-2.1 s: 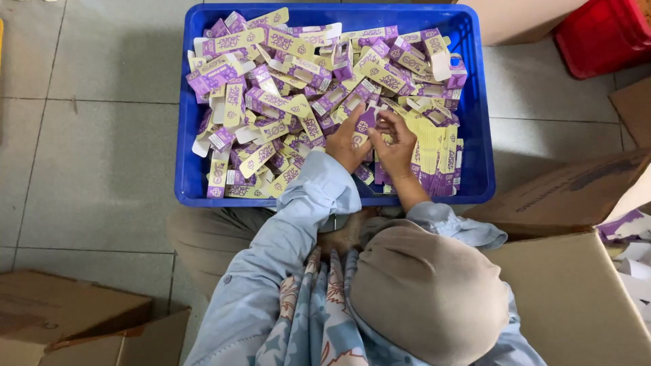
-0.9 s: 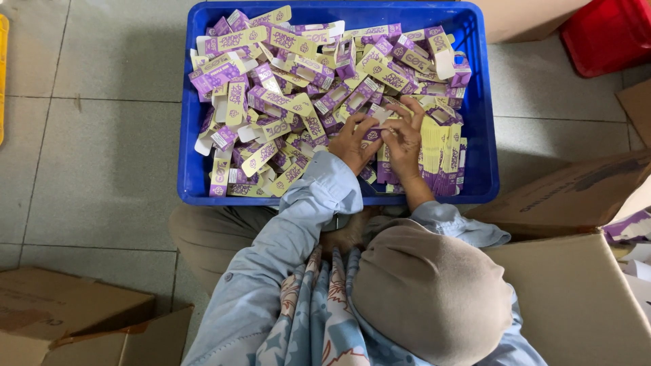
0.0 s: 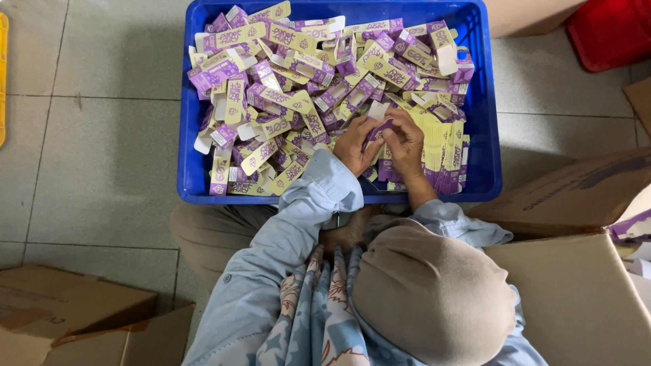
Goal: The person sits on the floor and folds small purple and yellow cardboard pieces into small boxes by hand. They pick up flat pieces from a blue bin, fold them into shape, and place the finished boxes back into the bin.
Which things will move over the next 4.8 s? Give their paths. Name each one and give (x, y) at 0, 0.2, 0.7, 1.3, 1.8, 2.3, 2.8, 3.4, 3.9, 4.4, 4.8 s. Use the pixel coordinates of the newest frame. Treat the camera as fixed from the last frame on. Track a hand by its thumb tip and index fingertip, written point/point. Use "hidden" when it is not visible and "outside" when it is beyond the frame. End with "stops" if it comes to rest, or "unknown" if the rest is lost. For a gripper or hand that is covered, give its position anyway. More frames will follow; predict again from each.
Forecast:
purple and yellow cardboard box: (377, 124) (378, 127) (377, 133) (379, 136) (383, 142) (382, 150) (384, 147) (383, 150) (383, 152) (389, 158) (393, 162)
left hand: (384, 140)/(381, 121) (383, 142)/(381, 127) (380, 141)/(379, 121) (381, 149)/(380, 131) (385, 152)/(395, 136) (387, 156)/(382, 141) (385, 156)/(394, 139) (387, 165)/(383, 151) (386, 166)/(377, 152) (389, 170)/(385, 157) (390, 173)/(390, 162)
right hand: (382, 129)/(381, 125) (384, 133)/(383, 137) (380, 136)/(380, 129) (386, 147)/(393, 133) (384, 151)/(397, 141) (384, 151)/(395, 146) (393, 149)/(393, 147) (390, 152)/(396, 145) (391, 155)/(388, 150) (395, 160)/(396, 154) (395, 165)/(396, 158)

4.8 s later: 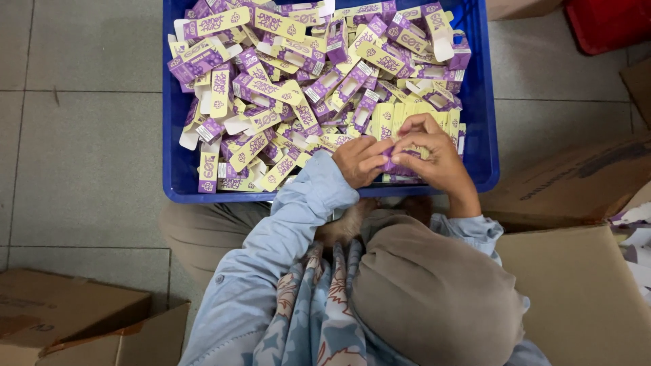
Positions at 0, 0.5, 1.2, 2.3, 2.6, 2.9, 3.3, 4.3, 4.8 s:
purple and yellow cardboard box: (390, 156) (377, 132) (278, 104) stops
purple and yellow cardboard box: hidden hidden hidden (356, 93) (356, 102) (375, 129) (369, 118) (374, 122) (372, 126)
left hand: (386, 168)/(387, 156) (381, 142)/(375, 115) (324, 100)/(331, 82) (378, 96)/(366, 91) (368, 92)/(350, 102) (350, 129)/(386, 98) (376, 137)/(371, 111) (379, 134)/(368, 97) (375, 132)/(374, 113)
right hand: (392, 159)/(392, 152) (379, 145)/(382, 125) (438, 138)/(447, 136) (349, 139)/(360, 103) (364, 127)/(366, 117) (382, 123)/(379, 118) (378, 127)/(384, 102) (372, 121)/(374, 119) (365, 131)/(377, 119)

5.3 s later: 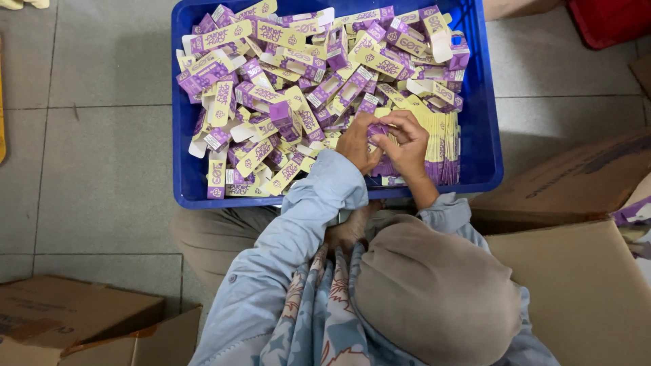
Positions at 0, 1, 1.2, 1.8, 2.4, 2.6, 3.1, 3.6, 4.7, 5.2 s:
purple and yellow cardboard box: (376, 134) (379, 138) (380, 138) (377, 136) (364, 145) (356, 142) (364, 138) (366, 139) (350, 135) (288, 102)
left hand: (382, 139)/(377, 120) (380, 151)/(379, 122) (380, 152)/(381, 122) (379, 145)/(378, 121) (358, 113)/(360, 116) (346, 110)/(361, 119) (353, 118)/(367, 125) (352, 112)/(360, 120) (335, 102)/(345, 110) (258, 67)/(227, 47)
right hand: (371, 135)/(382, 121) (385, 132)/(384, 123) (386, 133)/(383, 128) (389, 132)/(377, 129) (376, 135)/(372, 118) (364, 166)/(365, 124) (362, 147)/(363, 123) (374, 143)/(366, 136) (353, 150)/(359, 132) (392, 142)/(402, 120)

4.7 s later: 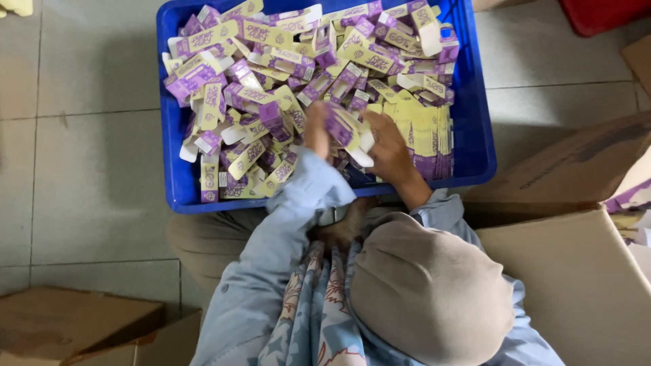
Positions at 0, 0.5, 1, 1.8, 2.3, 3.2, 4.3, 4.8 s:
purple and yellow cardboard box: (346, 132) (283, 101) (200, 60) stops
purple and yellow cardboard box: hidden hidden hidden (384, 117) (370, 136) (362, 116) (376, 126) (369, 135)
left hand: (330, 99)/(340, 107) (251, 66)/(218, 47) (376, 125)/(376, 120) (391, 149)/(382, 122) (389, 146)/(385, 140) (391, 138)/(365, 116) (377, 140)/(367, 105) (379, 152)/(362, 115)
right hand: (349, 148)/(354, 129) (390, 138)/(399, 115) (390, 139)/(405, 121) (372, 141)/(380, 109) (374, 135)/(383, 119) (367, 139)/(374, 116) (369, 134)/(392, 106) (370, 132)/(390, 104)

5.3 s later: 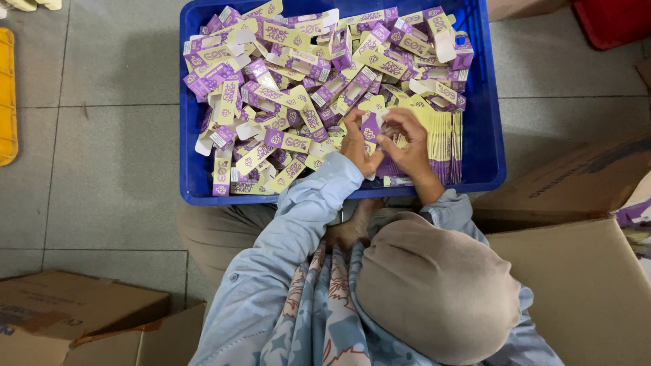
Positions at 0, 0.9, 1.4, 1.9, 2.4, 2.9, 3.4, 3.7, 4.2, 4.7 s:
purple and yellow cardboard box: (370, 133) (385, 135) (377, 132) (380, 133) (390, 132) (388, 135) (380, 132) (379, 138) (377, 140) (375, 135)
left hand: (379, 149)/(363, 111) (391, 154)/(388, 112) (384, 139)/(373, 110) (384, 151)/(371, 109) (385, 149)/(389, 118) (384, 157)/(390, 129) (385, 147)/(373, 116) (393, 146)/(385, 119) (388, 145)/(378, 123) (380, 147)/(370, 115)
right hand: (376, 136)/(384, 116) (385, 124)/(387, 126) (378, 130)/(383, 120) (387, 124)/(388, 120) (401, 122)/(399, 123) (404, 121)/(400, 121) (384, 131)/(385, 126) (384, 134)/(385, 134) (376, 140)/(381, 128) (373, 142)/(377, 127)

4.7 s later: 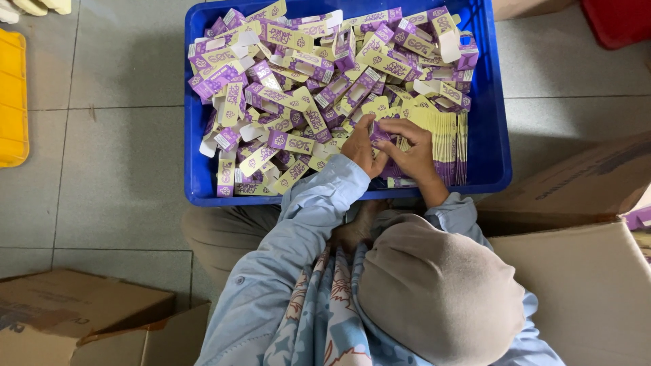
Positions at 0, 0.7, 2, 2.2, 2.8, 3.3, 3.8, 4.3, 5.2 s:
purple and yellow cardboard box: (378, 136) (385, 137) (378, 140) (378, 137) (376, 139) (351, 140) stops
left hand: (384, 147)/(373, 115) (385, 156)/(380, 114) (385, 149)/(374, 113) (385, 148)/(375, 115) (391, 147)/(385, 124) (343, 122)/(354, 130) (341, 122)/(348, 130) (362, 118)/(356, 123) (350, 117)/(351, 125)
right hand: (376, 143)/(380, 128) (387, 137)/(384, 129) (386, 138)/(379, 129) (379, 142)/(381, 124) (386, 133)/(386, 127) (361, 158)/(363, 139) (372, 151)/(362, 143) (357, 161)/(365, 157) (360, 159)/(369, 160)

